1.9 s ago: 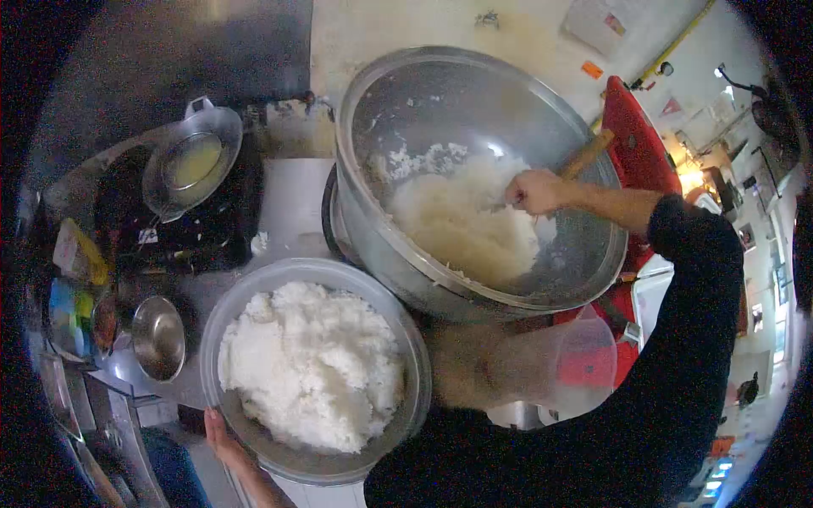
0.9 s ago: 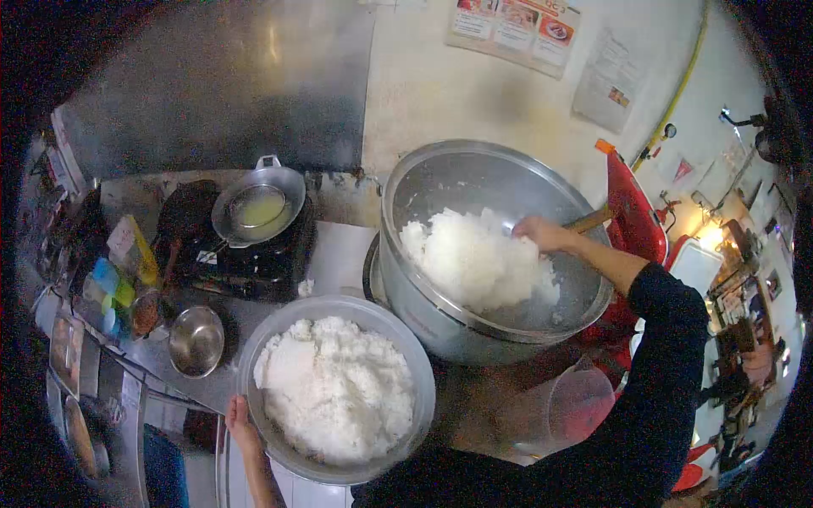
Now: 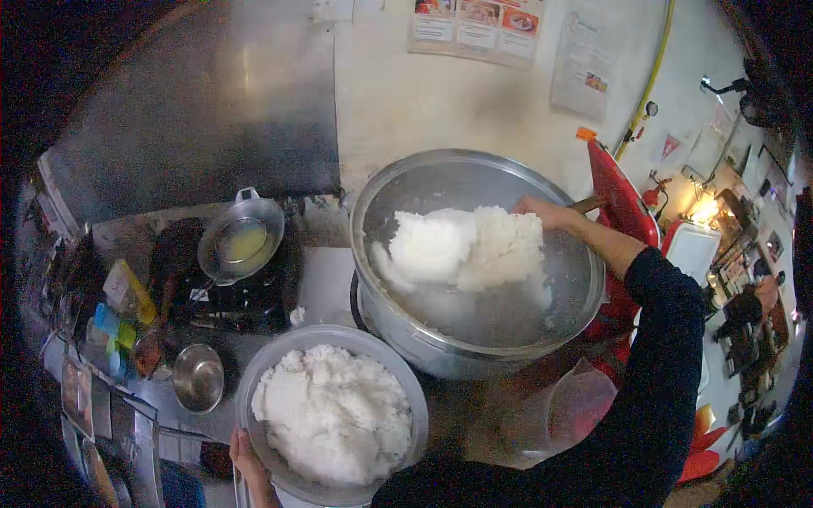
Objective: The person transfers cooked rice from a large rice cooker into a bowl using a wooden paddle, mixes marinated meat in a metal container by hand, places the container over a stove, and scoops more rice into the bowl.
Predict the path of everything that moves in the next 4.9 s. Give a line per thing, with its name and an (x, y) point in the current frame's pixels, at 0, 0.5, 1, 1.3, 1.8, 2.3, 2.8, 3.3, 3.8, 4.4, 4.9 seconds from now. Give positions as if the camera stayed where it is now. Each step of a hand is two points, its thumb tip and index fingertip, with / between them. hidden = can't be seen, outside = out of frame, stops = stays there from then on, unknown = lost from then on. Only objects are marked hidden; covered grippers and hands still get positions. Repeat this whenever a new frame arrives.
wooden rice paddle: (527, 222) (527, 212) (437, 270) (424, 362) (401, 398) (380, 418) (341, 431) (342, 495) (424, 491) (601, 234) (520, 239)
right hand: (514, 230)/(515, 229) (527, 212)/(514, 195) (416, 289)/(431, 273) (370, 383)/(367, 368) (369, 401)/(364, 385) (376, 427)/(363, 405) (313, 449)/(321, 439) (328, 497)/(311, 474) (443, 497)/(396, 461) (567, 247)/(571, 236) (500, 252)/(502, 242)

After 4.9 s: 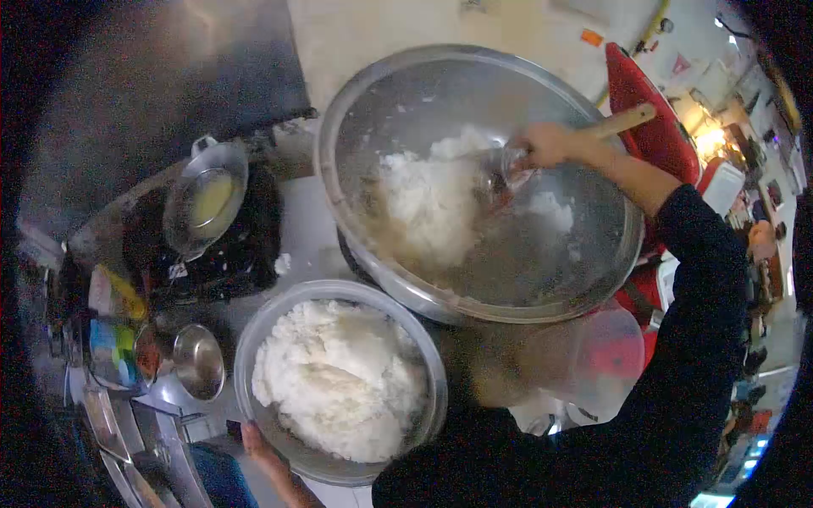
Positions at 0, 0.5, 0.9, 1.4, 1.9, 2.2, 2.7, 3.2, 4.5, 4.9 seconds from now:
wooden rice paddle: (540, 152) (499, 191) (534, 227) (560, 292) (488, 469) outside outside (606, 212) (633, 322) (633, 322)
left hand: (251, 427)/(254, 414) (249, 427)/(249, 414) (247, 435)/(247, 420) (250, 424)/(249, 412) (248, 416)/(248, 402) (246, 422)/(251, 405) (248, 426)/(250, 407) (286, 472)/(284, 461) (268, 505)/(270, 501) (235, 488)/(238, 483)
right hand: (516, 168)/(516, 154) (476, 178)/(484, 167) (499, 188)/(506, 183) (529, 188)/(531, 191) (504, 275)/(510, 260) (432, 399)/(425, 381) outside/(542, 495) (540, 175)/(546, 164) (164, 440)/(152, 425) (155, 399)/(146, 385)

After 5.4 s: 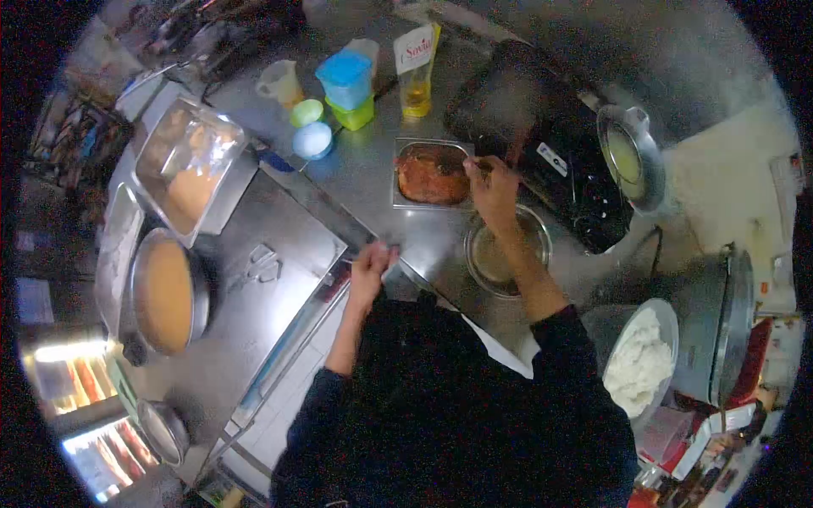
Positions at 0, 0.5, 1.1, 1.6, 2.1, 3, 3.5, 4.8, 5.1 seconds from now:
black spoon: (460, 165) (438, 166) (432, 168) (440, 151) (476, 167) (462, 169) (439, 152) (430, 179) (436, 166)
left hand: (383, 252)/(386, 246) (399, 203)/(394, 189) (397, 203)/(397, 193) (396, 201)/(397, 187) (395, 201)/(396, 187) (394, 208)/(393, 207) (396, 210)/(393, 214) stops
right hand: (467, 165)/(474, 165) (432, 165)/(439, 166) (430, 163)/(439, 164) (437, 146)/(450, 149) (477, 155)/(485, 161) (453, 165)/(466, 170) (416, 149)/(440, 148) (429, 169)/(436, 165) (440, 152)/(446, 152)

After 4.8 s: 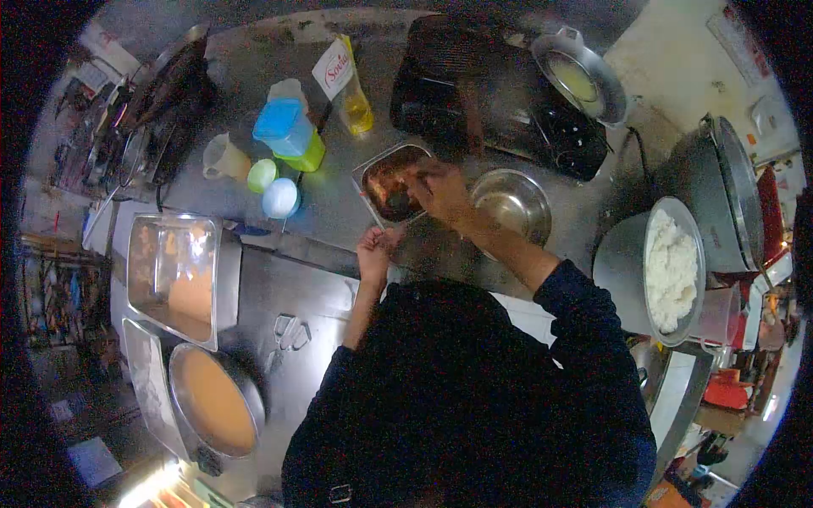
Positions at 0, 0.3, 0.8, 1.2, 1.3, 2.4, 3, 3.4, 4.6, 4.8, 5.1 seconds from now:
black spoon: (409, 190) (409, 175) (414, 152) (416, 156) (414, 157) (441, 168) (409, 170) (434, 167) (428, 169) (434, 165) (445, 165)
right hand: (404, 181)/(408, 173) (407, 160)/(412, 157) (413, 134)/(422, 136) (417, 142)/(420, 139) (417, 147)/(417, 143) (433, 164)/(437, 166) (403, 159)/(410, 153) (429, 153)/(435, 156) (413, 167)/(422, 167) (422, 170)/(427, 169) (437, 169)/(439, 164)

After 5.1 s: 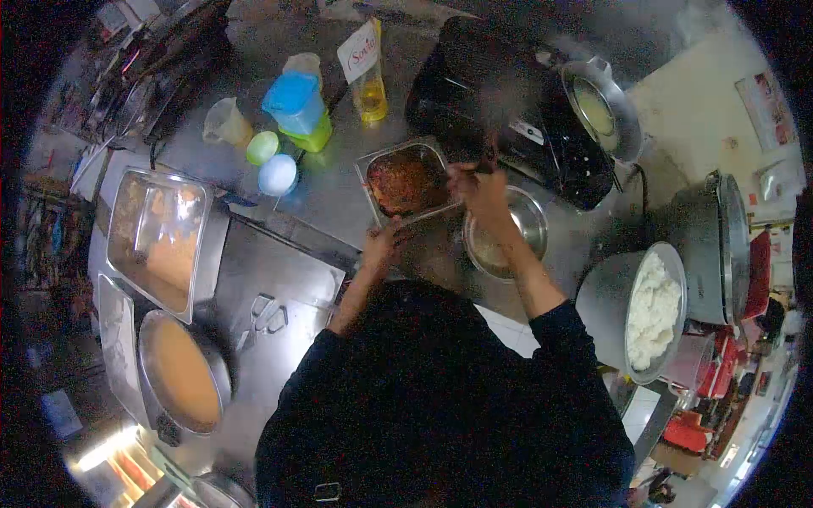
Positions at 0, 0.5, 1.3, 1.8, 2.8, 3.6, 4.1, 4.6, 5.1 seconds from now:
small steel container of marinated meat: (408, 182) (404, 183) (405, 189) (411, 192) (404, 149) (459, 29) (465, 8) (479, 7) (482, 9)
black spoon: (457, 173) (439, 215) (479, 207) (484, 203) (507, 166) (610, 160) (557, 43) (506, 12) (505, 11)
left hand: (394, 221)/(397, 223) (395, 220)/(404, 227) (391, 218)/(401, 219) (394, 212)/(383, 202) (367, 137)/(366, 118) outside outside outside outside
right hand: (449, 176)/(451, 171) (437, 218)/(434, 206) (477, 212)/(475, 204) (486, 209)/(482, 201) (515, 173)/(507, 166) (619, 159)/(608, 152) (561, 56)/(558, 49) (500, 18)/(497, 13) (496, 16)/(496, 10)

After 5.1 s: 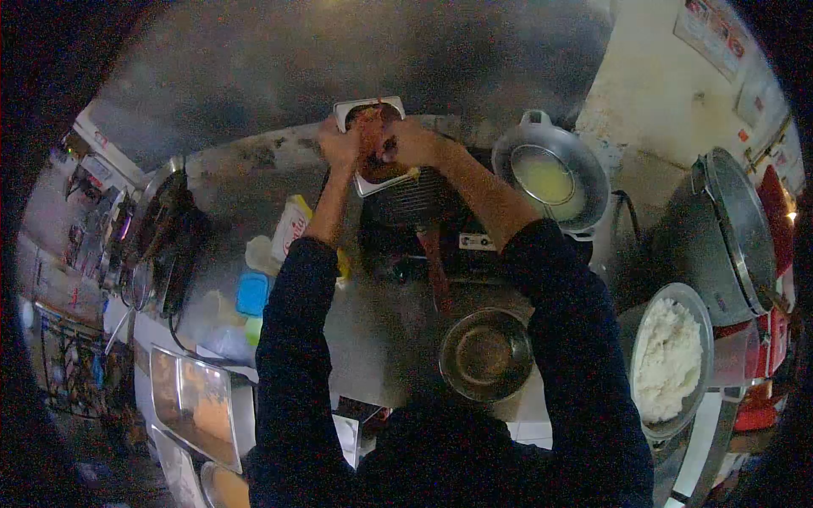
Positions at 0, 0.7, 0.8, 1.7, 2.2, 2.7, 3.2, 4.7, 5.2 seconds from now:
right hand: (382, 161)/(380, 151) (403, 155)/(399, 152) (399, 157)/(395, 154) (394, 151)/(391, 146) (391, 153)/(391, 147) (391, 147)/(390, 142) (392, 155)/(387, 151) (393, 148)/(391, 145) (397, 146)/(392, 144)

